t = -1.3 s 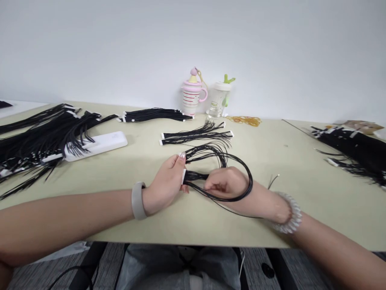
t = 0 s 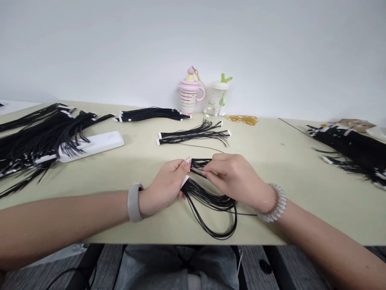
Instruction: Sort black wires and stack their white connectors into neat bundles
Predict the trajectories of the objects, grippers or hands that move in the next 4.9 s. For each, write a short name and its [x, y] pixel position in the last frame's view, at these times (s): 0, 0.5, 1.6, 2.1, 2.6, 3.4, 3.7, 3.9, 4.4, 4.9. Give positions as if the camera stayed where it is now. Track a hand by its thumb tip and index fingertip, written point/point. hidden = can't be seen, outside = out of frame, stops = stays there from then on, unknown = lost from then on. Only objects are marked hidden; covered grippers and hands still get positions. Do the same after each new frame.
black wire harness with white connectors: [214, 196] [215, 199] [216, 201] [215, 203] [214, 203] [213, 203] [215, 196] [213, 177] [215, 176] [214, 189]
left hand: [193, 160]/[190, 180] [196, 160]/[191, 181] [197, 162]/[190, 183] [198, 163]/[192, 182] [195, 163]/[191, 182] [196, 164]/[192, 183] [197, 161]/[194, 178] [187, 152]/[187, 167] [187, 153]/[188, 167] [191, 156]/[191, 174]
right hand: [208, 172]/[210, 180] [207, 173]/[212, 179] [210, 177]/[214, 183] [208, 177]/[212, 182] [206, 177]/[209, 181] [202, 179]/[207, 182] [206, 173]/[209, 170] [220, 190]/[237, 180] [294, 117]/[291, 103] [212, 166]/[211, 170]

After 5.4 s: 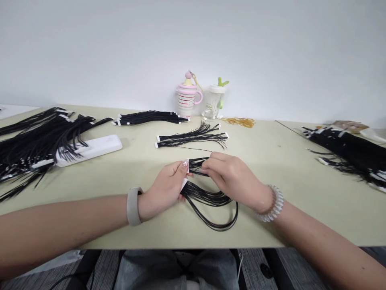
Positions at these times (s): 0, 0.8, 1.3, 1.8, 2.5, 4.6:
black wire harness with white connectors: [212, 196] [212, 202] [214, 210] [213, 208] [213, 209] hidden
left hand: [191, 162]/[190, 178] [192, 164]/[191, 183] [197, 168]/[192, 186] [194, 168]/[191, 185] [196, 168]/[192, 184] [161, 125]/[155, 128]
right hand: [205, 170]/[205, 173] [205, 175]/[204, 175] stops

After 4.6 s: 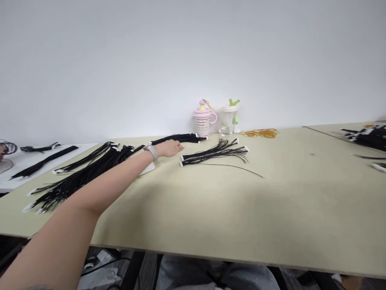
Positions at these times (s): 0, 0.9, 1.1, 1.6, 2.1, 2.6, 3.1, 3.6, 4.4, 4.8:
black wire harness with white connectors: [212, 156] [216, 159] [220, 153] [235, 171] [250, 195] [258, 207] [261, 207] [260, 210] [266, 208] [245, 181]
left hand: [184, 146]/[179, 149] [197, 166]/[194, 165] [199, 160]/[202, 157] [208, 170]/[210, 160] [211, 175]/[211, 166] [215, 174]/[212, 176] [215, 177]/[212, 181] [216, 178]/[214, 182] [217, 173]/[212, 179] [208, 165]/[206, 169]

